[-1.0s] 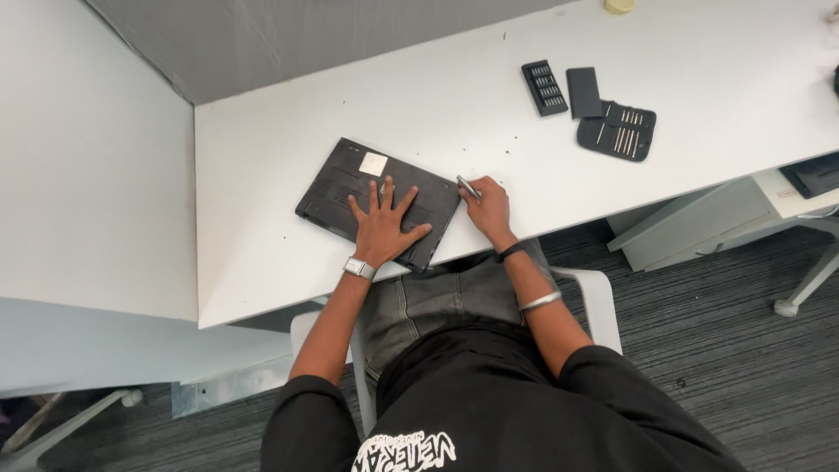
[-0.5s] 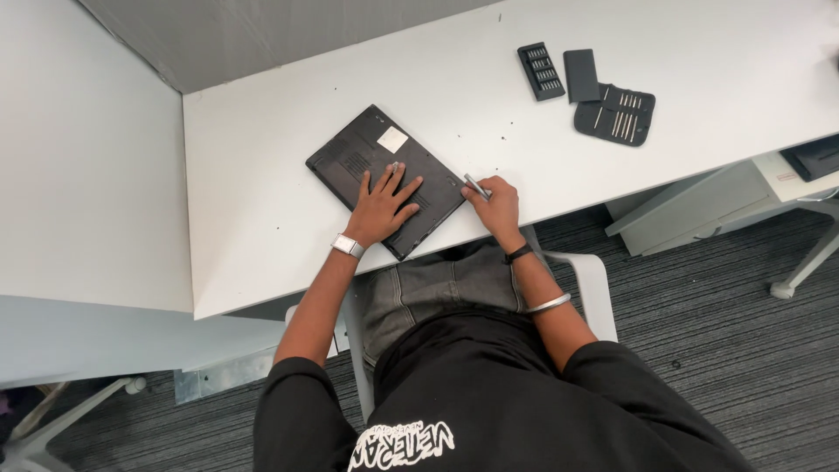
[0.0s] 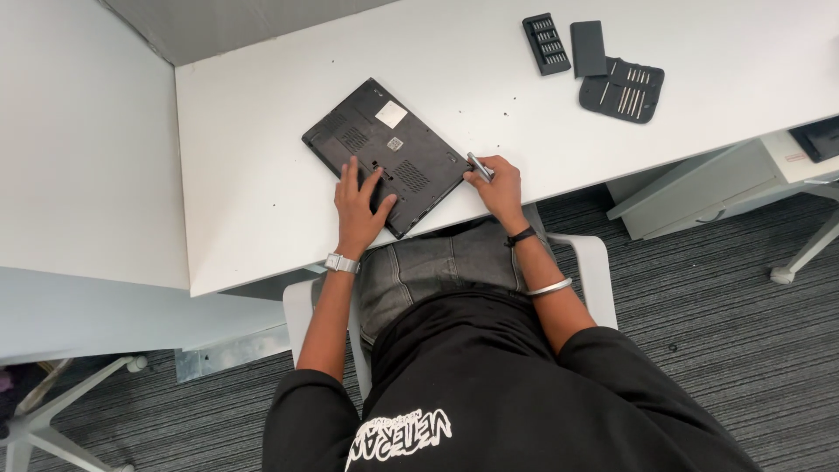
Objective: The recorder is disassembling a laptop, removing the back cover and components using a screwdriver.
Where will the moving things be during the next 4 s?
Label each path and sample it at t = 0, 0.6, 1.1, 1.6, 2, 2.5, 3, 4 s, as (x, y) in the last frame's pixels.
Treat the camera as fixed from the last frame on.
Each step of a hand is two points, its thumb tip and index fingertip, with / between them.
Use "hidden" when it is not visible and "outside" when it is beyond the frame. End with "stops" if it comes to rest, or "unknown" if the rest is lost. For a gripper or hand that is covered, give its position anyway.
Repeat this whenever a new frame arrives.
black laptop back cover: (387, 156) (389, 153) (387, 145) (383, 138) (383, 140) (383, 138) (384, 140) (387, 145)
silver precision screwdriver: (480, 168) (478, 168) (498, 183) (406, 242) (410, 236) (404, 237) (388, 245) (480, 180)
left hand: (393, 198)/(378, 170) (367, 185)/(341, 180) (361, 161)/(367, 170) (355, 150)/(358, 161) (355, 151)/(359, 162) (358, 153)/(362, 164) (359, 153)/(363, 164) (354, 168)/(361, 178)
right hand: (466, 173)/(471, 160) (461, 177)/(471, 156) (486, 181)/(478, 192) (411, 246)/(410, 239) (413, 238)/(411, 231) (397, 240)/(406, 227) (390, 242)/(400, 241) (469, 168)/(473, 184)

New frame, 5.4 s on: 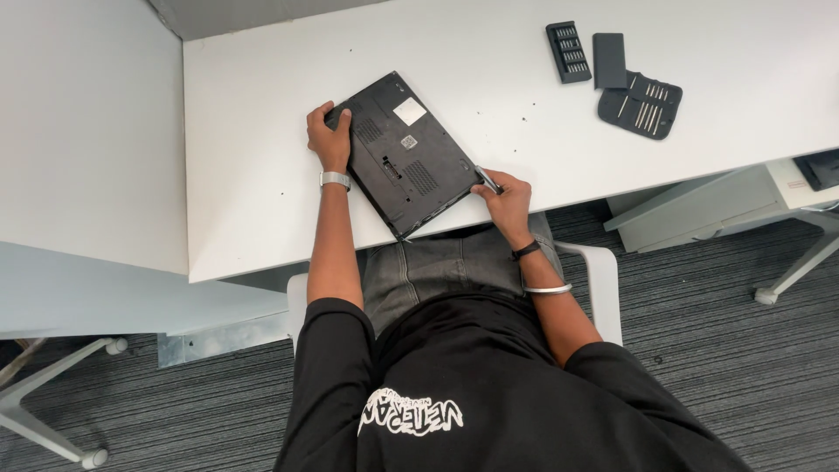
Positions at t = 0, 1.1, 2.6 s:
black laptop back cover: (400, 153) (398, 151) (297, 139)
silver precision screwdriver: (489, 181) (484, 185) (402, 214)
left hand: (347, 109)/(333, 102) (335, 109)/(333, 101) (318, 211)/(291, 183)
right hand: (473, 186)/(481, 168) (469, 187)/(475, 168) (393, 226)/(397, 216)

